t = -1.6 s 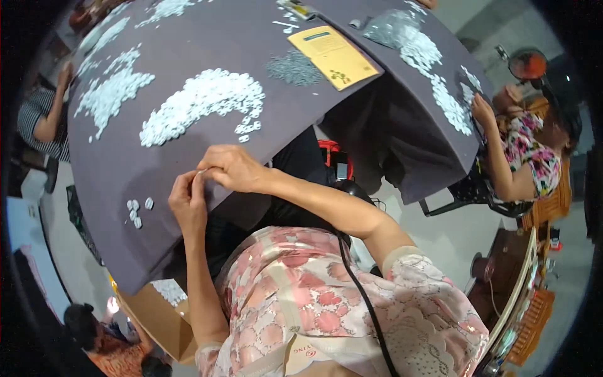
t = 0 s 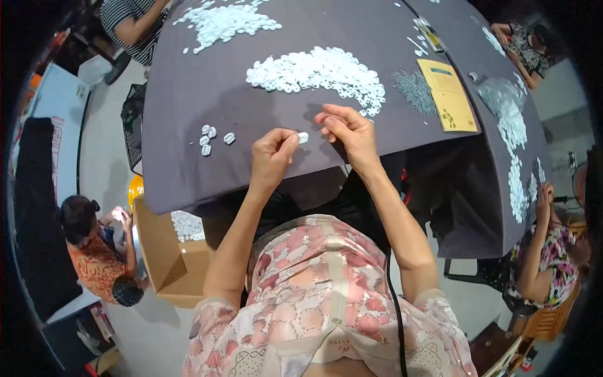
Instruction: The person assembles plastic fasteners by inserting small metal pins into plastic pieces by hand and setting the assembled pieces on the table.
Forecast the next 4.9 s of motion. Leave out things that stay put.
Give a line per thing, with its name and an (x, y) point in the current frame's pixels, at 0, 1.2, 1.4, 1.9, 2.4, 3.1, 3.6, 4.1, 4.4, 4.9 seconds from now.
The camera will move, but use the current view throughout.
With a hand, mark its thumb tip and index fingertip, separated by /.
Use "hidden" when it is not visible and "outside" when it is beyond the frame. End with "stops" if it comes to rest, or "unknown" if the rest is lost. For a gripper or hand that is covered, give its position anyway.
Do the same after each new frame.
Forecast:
white plastic fastener: (302, 138) (282, 135) (259, 134) (238, 128) stops
left hand: (294, 136)/(297, 138) (281, 128)/(282, 128) (306, 144)/(304, 136) (302, 137)/(300, 134) (246, 135)/(252, 123) (249, 133)/(253, 124) (249, 132)/(251, 124) (281, 132)/(284, 127) (316, 106)/(320, 102) (337, 96)/(339, 94)
right hand: (328, 119)/(322, 107) (294, 125)/(291, 128) (270, 124)/(269, 125) (292, 115)/(291, 114) (389, 127)/(387, 123) (414, 109)/(413, 107) (413, 111)/(413, 108) (414, 111)/(416, 110) (411, 112)/(410, 109) (408, 112)/(409, 108)

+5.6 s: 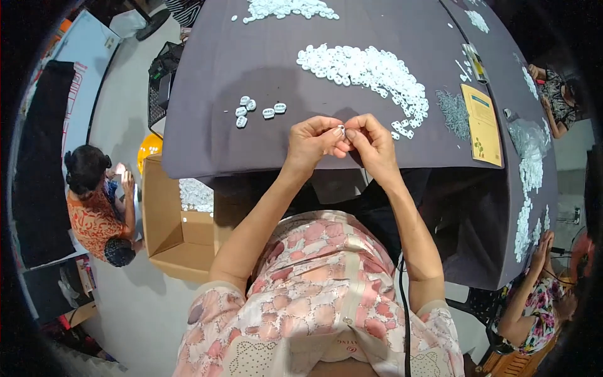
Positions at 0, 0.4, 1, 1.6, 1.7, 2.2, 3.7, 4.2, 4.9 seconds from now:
right hand: (350, 129)/(347, 129) (351, 128)/(349, 127) (350, 128)/(348, 122) (350, 131)/(346, 123) (348, 131)/(345, 125) (360, 97)/(355, 91) (352, 123)/(347, 116) (351, 120)/(343, 113) (347, 120)/(342, 115)

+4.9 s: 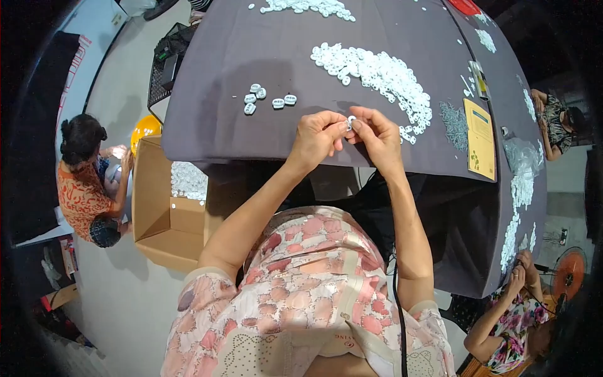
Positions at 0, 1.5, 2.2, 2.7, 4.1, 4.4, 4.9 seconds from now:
white plastic fastener: (349, 123) (350, 128) hidden hidden (288, 110) stops
left hand: (345, 123)/(348, 127) (346, 129)/(346, 124) (347, 129)/(348, 122) (347, 129)/(342, 130) (299, 112)/(295, 116) (282, 104)/(276, 109) (288, 100)/(280, 105)
right hand: (355, 120)/(350, 114) (357, 132)/(356, 126) (356, 132)/(355, 125) (354, 132)/(352, 127) (433, 137)/(433, 134) (446, 137)/(447, 139) (450, 139)/(452, 141)

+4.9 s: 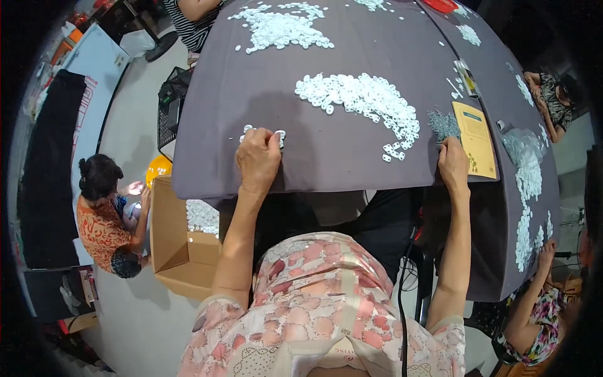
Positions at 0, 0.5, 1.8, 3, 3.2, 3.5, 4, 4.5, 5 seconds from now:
left hand: (278, 136)/(272, 140) (358, 128)/(358, 124) (326, 152)/(328, 146) (332, 159)/(335, 155) (330, 155)/(334, 154) (329, 154)/(332, 158) stops
right hand: (444, 146)/(446, 147) (443, 147)/(442, 141) (339, 150)/(336, 149) (343, 156)/(338, 150) stops

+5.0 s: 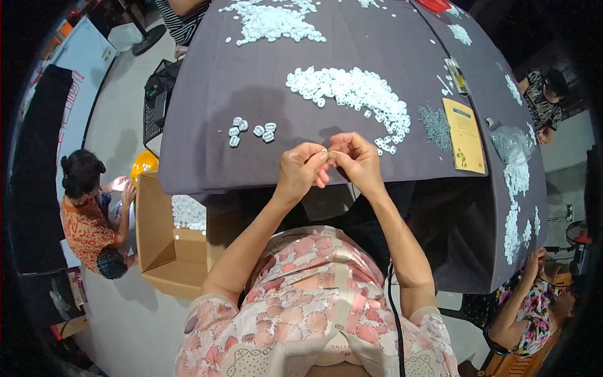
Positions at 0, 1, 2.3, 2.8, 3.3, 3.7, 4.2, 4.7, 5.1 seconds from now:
white plastic fastener: (326, 151) (319, 146) (328, 146) (329, 146) (330, 144) (339, 144) stops
small white plastic piece: hidden (341, 133) (335, 139) (333, 142) (331, 142) hidden hidden hidden hidden
left hand: (323, 150)/(326, 154) (318, 144)/(320, 147) (326, 143)/(328, 148) (328, 145)/(329, 149) (325, 145)/(330, 145) (321, 146)/(325, 138) (336, 146)/(338, 139) stops
right hand: (333, 152)/(331, 142) (341, 130)/(341, 125) (338, 142)/(334, 133) (336, 144)/(333, 137) (333, 146)/(332, 138) (344, 148)/(343, 140) (350, 151)/(345, 143) stops

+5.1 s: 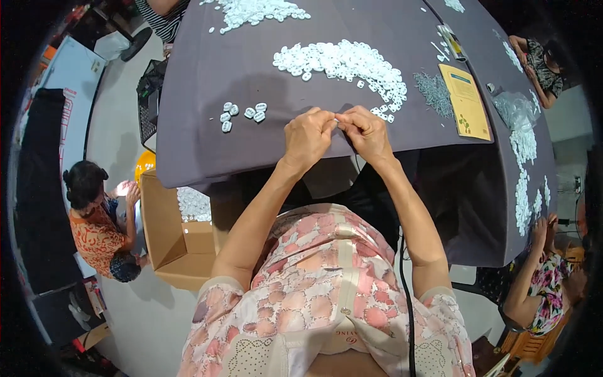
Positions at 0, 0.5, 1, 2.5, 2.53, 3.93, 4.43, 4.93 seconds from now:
white plastic fastener: (335, 120) (336, 122) (334, 122) (337, 118) (336, 120) (246, 117) stops
left hand: (333, 123)/(333, 116) (332, 121)/(330, 118) (330, 122)/(330, 120) (328, 115)/(327, 121) (329, 116)/(327, 121) (334, 108)/(329, 108) (359, 87)/(357, 84) (341, 109)/(342, 104)
right hand: (346, 123)/(340, 115) (353, 116)/(349, 108) (343, 125)/(343, 122) (335, 127)/(336, 112) (334, 126)/(336, 113) (420, 89)/(417, 87) (417, 98)/(413, 96) (418, 101)/(416, 96)

